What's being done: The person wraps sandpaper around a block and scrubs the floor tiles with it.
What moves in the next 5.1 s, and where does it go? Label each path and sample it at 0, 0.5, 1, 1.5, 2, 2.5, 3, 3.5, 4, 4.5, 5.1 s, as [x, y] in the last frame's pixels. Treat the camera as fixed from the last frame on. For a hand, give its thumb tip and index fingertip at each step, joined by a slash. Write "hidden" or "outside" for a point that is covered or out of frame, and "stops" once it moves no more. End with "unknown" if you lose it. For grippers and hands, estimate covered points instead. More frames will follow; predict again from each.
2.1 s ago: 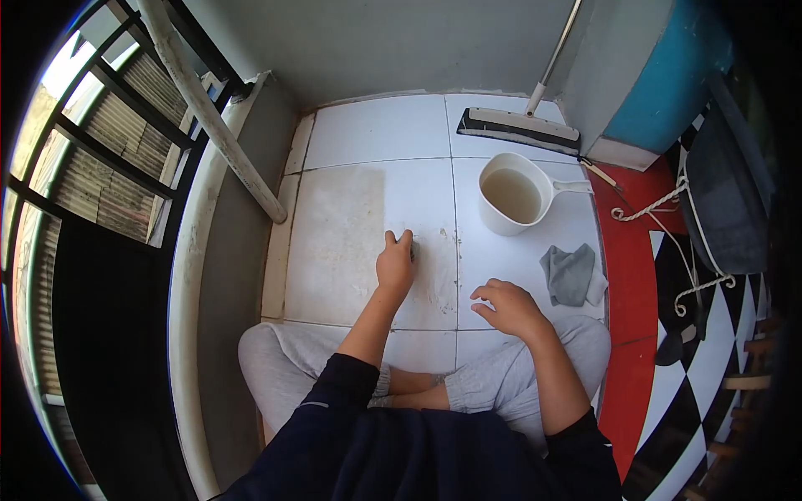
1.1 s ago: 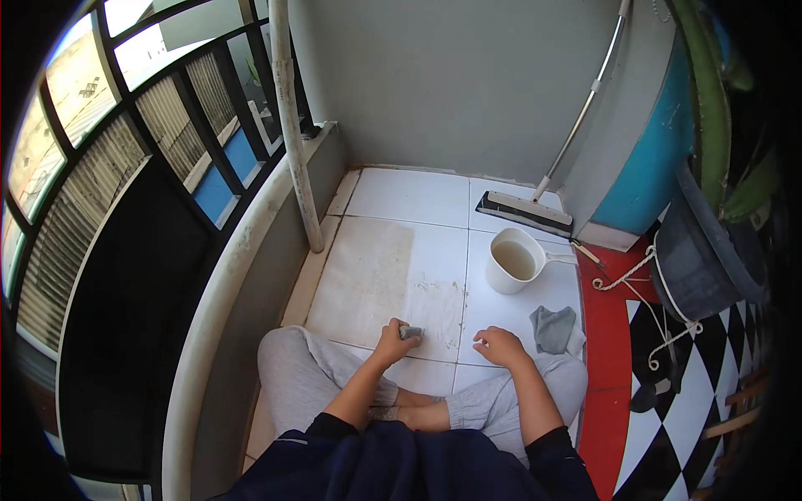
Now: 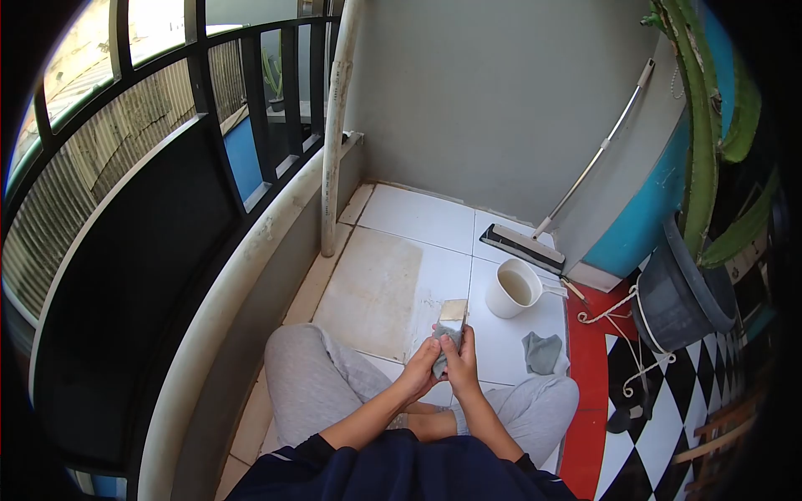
block wrapped in gray sandpaper: [450, 331] [449, 337] [467, 328] [452, 331] [443, 341] [440, 337] [451, 318] [441, 327] [441, 299] [434, 303] [436, 295]
left hand: [432, 335]/[451, 338] [440, 346]/[443, 343] [442, 388]/[436, 377] [438, 401]/[436, 391] [438, 404]/[436, 394] [441, 391]/[437, 384] [442, 384]/[437, 378] [439, 384]/[433, 378] [433, 384]/[429, 384] [432, 392]/[426, 391] [422, 386]/[421, 389]
right hand: [444, 334]/[448, 324] [439, 336]/[445, 331] [464, 336]/[472, 316] [449, 332]/[453, 322] [441, 345]/[446, 334] [436, 342]/[442, 332] [447, 319]/[452, 312] [437, 329]/[441, 319] [436, 298]/[441, 290] [429, 303]/[435, 297] [431, 295]/[437, 287]

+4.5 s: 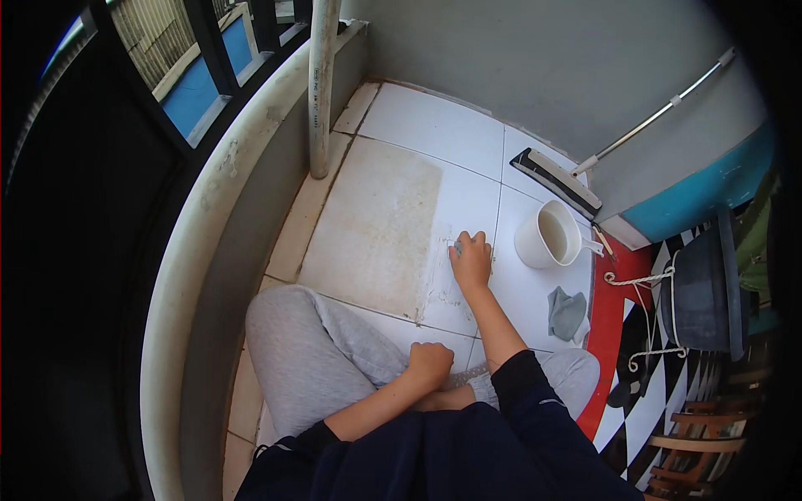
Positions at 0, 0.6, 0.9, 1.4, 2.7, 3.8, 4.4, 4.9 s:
block wrapped in gray sandpaper: [457, 249] [461, 237] [443, 283] [446, 280] [441, 293] [432, 324] [426, 323] [440, 322]
left hand: [448, 361]/[441, 359] [438, 355]/[435, 356] [448, 355]/[441, 351] [445, 354]/[436, 349] [425, 354]/[419, 352] [406, 341]/[396, 336] stops
right hand: [452, 248]/[460, 241] [454, 237]/[462, 227] [439, 286]/[444, 276] [440, 283]/[449, 276] [438, 295]/[444, 288] [431, 334]/[424, 326] [424, 332]/[424, 329] [432, 334]/[431, 333]

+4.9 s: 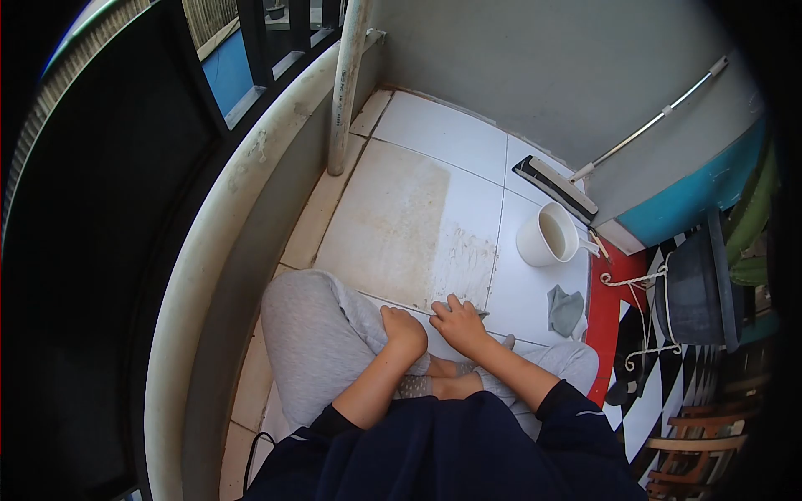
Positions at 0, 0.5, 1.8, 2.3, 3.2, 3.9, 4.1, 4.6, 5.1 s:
block wrapped in gray sandpaper: [449, 309] [460, 302] [445, 297] [457, 260] [452, 296] [444, 274] [441, 298] [455, 270] [458, 262]
left hand: [412, 329]/[405, 325] [416, 330]/[411, 326] [442, 348]/[433, 342] [442, 350]/[435, 346] [445, 357]/[438, 349] [442, 353]/[436, 348] [445, 353]/[436, 347] [444, 352]/[435, 346] [450, 357]/[436, 351]
right hand: [441, 321]/[441, 320] [461, 305]/[460, 293] [446, 301]/[447, 294] [457, 262]/[461, 255] [450, 299]/[453, 291] [443, 276]/[445, 271] [440, 302]/[442, 297] [454, 273]/[456, 265] [457, 265]/[460, 257]

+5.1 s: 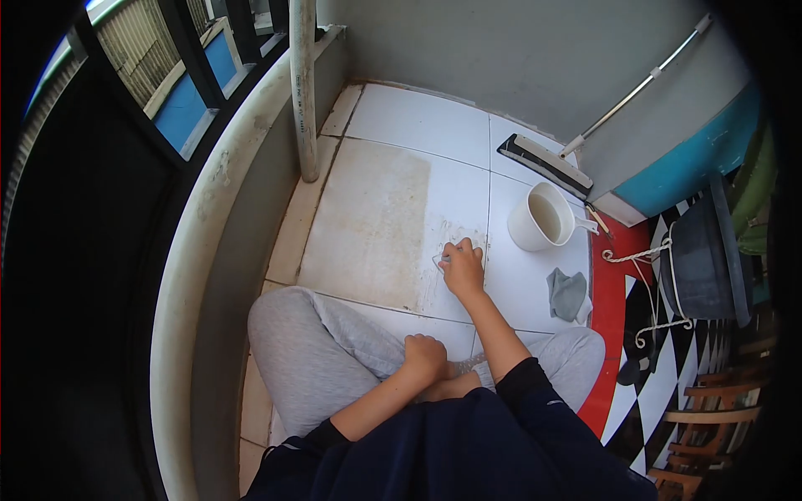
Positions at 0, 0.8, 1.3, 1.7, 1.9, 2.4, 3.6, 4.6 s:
block wrapped in gray sandpaper: [445, 258] [448, 254] [448, 243] [445, 255] [449, 252] [436, 247] [457, 252] [467, 258]
right hand: [444, 261]/[447, 253] [446, 257]/[449, 248] [449, 245]/[451, 238] [444, 260]/[446, 254] [445, 252]/[448, 244] [436, 246]/[437, 241] [456, 254]/[459, 248] [467, 259]/[471, 253]

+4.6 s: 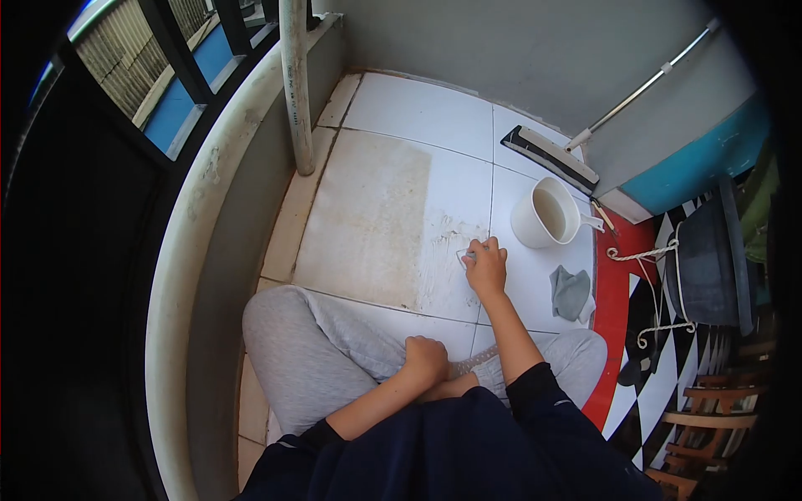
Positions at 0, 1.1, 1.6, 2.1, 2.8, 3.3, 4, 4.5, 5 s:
block wrapped in gray sandpaper: [467, 256] [461, 249] [450, 266] [440, 255] [436, 255] [431, 266] [434, 230] [429, 237] [429, 242]
right hand: [468, 257]/[472, 251] [461, 251]/[464, 244] [449, 270]/[452, 265] [440, 257]/[443, 251] [435, 263]/[437, 257] [431, 269]/[431, 262] [433, 229]/[434, 223] [431, 237]/[432, 231] [428, 242]/[429, 235]

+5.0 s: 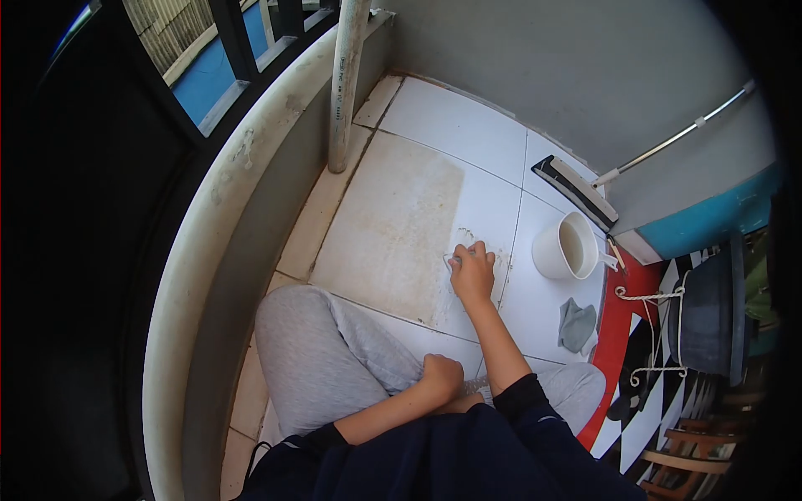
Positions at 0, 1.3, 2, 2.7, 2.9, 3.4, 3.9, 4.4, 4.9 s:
block wrapped in gray sandpaper: [455, 261] [465, 253] [479, 228] [469, 301] [467, 310] [463, 299] [492, 249] [480, 289] [470, 308]
right hand: [454, 260]/[456, 253] [465, 253]/[468, 248] [476, 226]/[481, 221] [471, 306]/[472, 298] [469, 316]/[469, 307] [465, 306]/[465, 297] [491, 247]/[495, 240] [480, 294]/[484, 286] [471, 309]/[475, 303]

